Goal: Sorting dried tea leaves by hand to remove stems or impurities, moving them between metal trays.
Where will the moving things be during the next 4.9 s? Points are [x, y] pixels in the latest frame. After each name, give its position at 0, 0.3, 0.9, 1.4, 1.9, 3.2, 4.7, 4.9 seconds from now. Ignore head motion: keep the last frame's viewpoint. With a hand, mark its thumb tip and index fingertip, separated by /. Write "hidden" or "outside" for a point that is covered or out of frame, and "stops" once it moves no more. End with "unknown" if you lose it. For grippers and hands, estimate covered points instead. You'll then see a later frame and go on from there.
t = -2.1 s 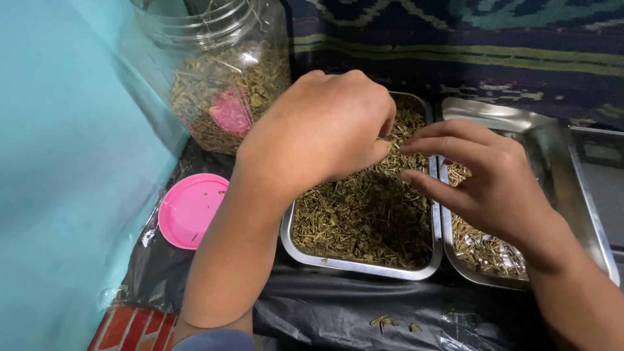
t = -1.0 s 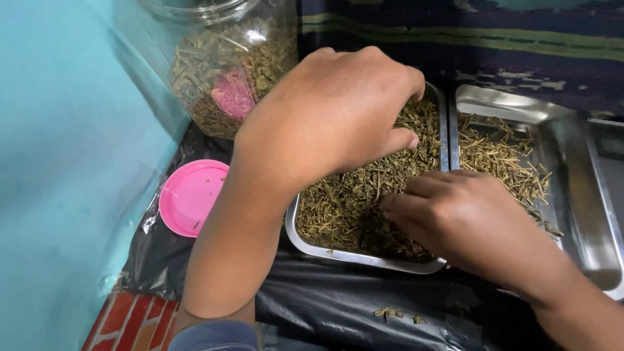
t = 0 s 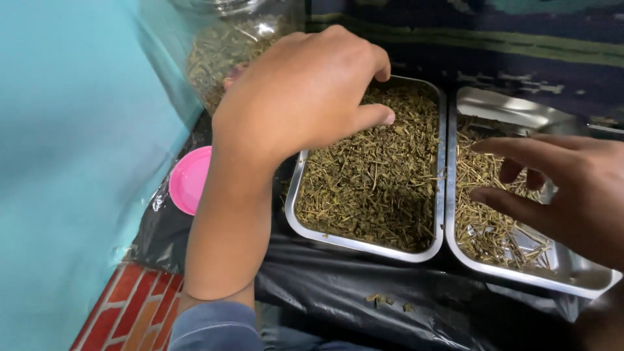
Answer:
left hand: [389, 119]/[380, 76] [400, 140]/[365, 122] [353, 143]/[359, 160] [360, 141]/[357, 159] [408, 165]/[391, 161] [378, 154]/[364, 146] [416, 158]/[393, 149] [426, 155]/[406, 144]
right hand: [477, 203]/[471, 148] [497, 212]/[492, 148] [491, 215]/[489, 157] [486, 214]/[479, 161] [437, 190]/[448, 167] [396, 206]/[396, 169] [427, 155]/[414, 155] [429, 157]/[418, 158]

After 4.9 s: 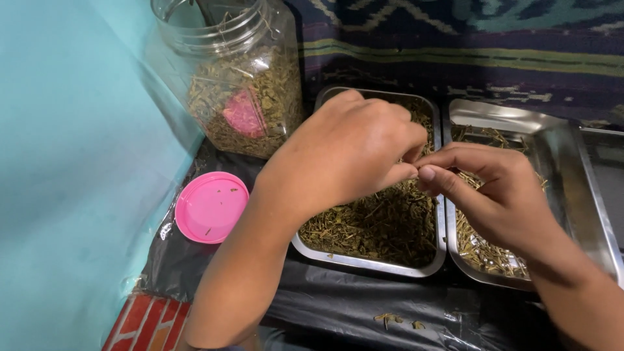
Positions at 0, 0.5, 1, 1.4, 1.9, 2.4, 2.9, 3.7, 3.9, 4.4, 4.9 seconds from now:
left hand: [418, 173]/[399, 164] [423, 174]/[409, 170] [409, 148]/[392, 163] [410, 156]/[392, 160] outside [284, 6]/[269, 12] [342, 140]/[336, 87] [352, 148]/[347, 91] [354, 150]/[352, 94] [364, 159]/[361, 100] [396, 227]/[377, 180]
right hand: [422, 175]/[412, 176] [425, 179]/[422, 181] [433, 178]/[437, 169] [428, 189]/[435, 172] [427, 198]/[435, 177] [423, 202]/[435, 181] [419, 208]/[431, 182] [441, 202]/[451, 171] [453, 196]/[461, 166] [441, 191]/[451, 169] [442, 209]/[449, 174]

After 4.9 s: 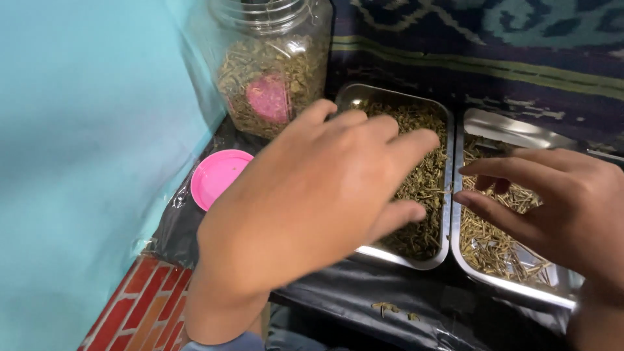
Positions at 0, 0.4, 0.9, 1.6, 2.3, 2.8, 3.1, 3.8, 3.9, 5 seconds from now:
pinch of dried tea leaves and stems: hidden hidden hidden hidden [413, 172] [428, 168] [427, 169] [431, 175] [431, 174] [422, 170]
left hand: [416, 212]/[404, 166] [440, 199]/[443, 144] [404, 165]/[399, 131] [370, 149]/[379, 86] [389, 179]/[411, 121] [407, 173]/[402, 149] [410, 171]/[398, 157] [425, 188]/[413, 165] [424, 186]/[412, 166] [413, 167]/[403, 166]
right hand: [456, 207]/[465, 174] [468, 197]/[475, 172] [434, 217]/[439, 191] [365, 224]/[361, 190] [407, 179]/[416, 163] [427, 185]/[433, 167] [426, 186]/[433, 170] [426, 190]/[426, 179] [426, 191]/[424, 181] [426, 182]/[423, 175]

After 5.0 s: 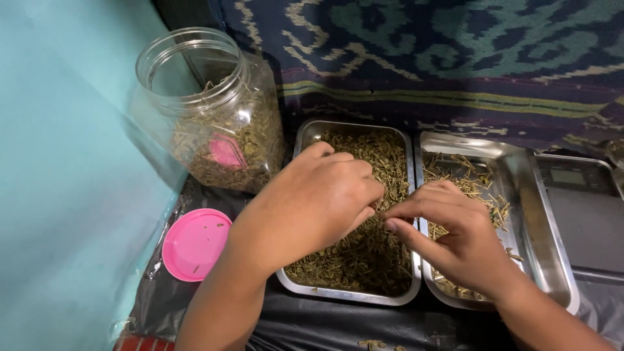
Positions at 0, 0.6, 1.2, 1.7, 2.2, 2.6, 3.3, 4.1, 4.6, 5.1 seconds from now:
pinch of dried tea leaves and stems: [381, 215] [383, 219] [397, 237] hidden hidden hidden hidden hidden hidden hidden
thin dried tea stem: hidden hidden hidden hidden hidden hidden hidden [397, 211] [411, 205] [411, 206]
left hand: [373, 212]/[363, 212] [381, 216]/[365, 213] [365, 218]/[370, 179] [375, 224]/[371, 192] [377, 224]/[374, 184] [373, 218]/[369, 182] [375, 218]/[361, 190] [390, 226]/[376, 221] [387, 208]/[364, 213] [419, 226]/[387, 204]
right hand: [385, 229]/[382, 221] [385, 232]/[383, 219] [397, 247]/[400, 233] [440, 240]/[449, 224] [425, 232]/[439, 207] [414, 257]/[401, 212] [405, 227]/[415, 237] [400, 215]/[405, 212] [415, 211]/[417, 210] [422, 214]/[417, 206]

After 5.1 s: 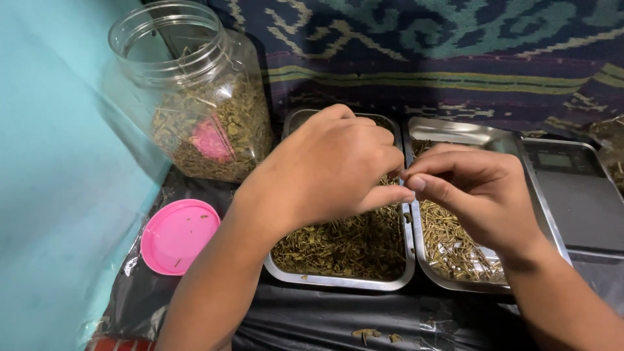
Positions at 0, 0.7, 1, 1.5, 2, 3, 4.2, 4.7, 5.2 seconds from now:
thin dried tea stem: [402, 177] [401, 181] [401, 182] [400, 185] [405, 200] hidden hidden hidden hidden
small dried tea leaf: hidden hidden hidden hidden hidden hidden [384, 173] [381, 174] [290, 96]
left hand: [411, 197]/[377, 177] [273, 50]/[260, 67] [206, 12]/[193, 39] [389, 191]/[365, 190] [402, 196]/[377, 200] [366, 190]/[349, 167] [388, 184]/[355, 191] [376, 176]/[352, 182] [343, 132]/[326, 148]
right hand: [414, 185]/[408, 178] [418, 175]/[424, 185] [416, 185]/[420, 194] [405, 197]/[411, 184] [409, 208]/[422, 201] [371, 223]/[357, 200] [384, 189]/[379, 179] [387, 189]/[382, 171] [390, 188]/[389, 178]

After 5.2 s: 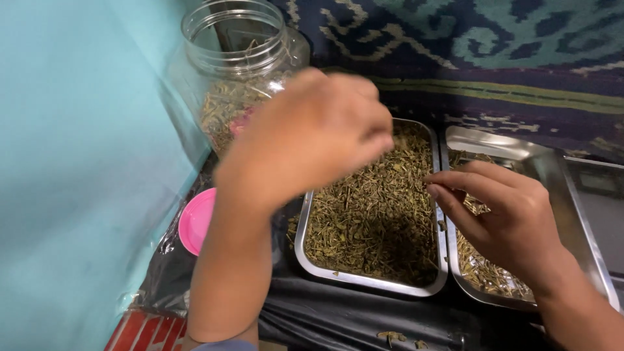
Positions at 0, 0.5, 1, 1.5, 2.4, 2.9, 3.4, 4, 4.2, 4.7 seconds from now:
small dried tea leaf: [341, 96] [254, 10] hidden hidden hidden hidden hidden hidden hidden hidden
short dried tea stem: hidden hidden hidden hidden [404, 194] [420, 187] hidden hidden hidden hidden
left hand: [394, 133]/[373, 149] [246, 18]/[240, 22] [427, 188]/[424, 152] [442, 163]/[432, 122] [399, 187]/[394, 171] [414, 182]/[399, 188] [390, 178]/[380, 190] [414, 196]/[417, 170] [394, 188]/[395, 149] [376, 172]/[373, 145]
right hand: [431, 193]/[431, 184] [418, 209]/[419, 194] [423, 211]/[429, 193] [421, 226]/[411, 200] [405, 205]/[407, 194] [419, 199]/[417, 186] [415, 208]/[414, 191] [443, 193]/[452, 198] [482, 186]/[481, 174] [439, 226]/[435, 195]

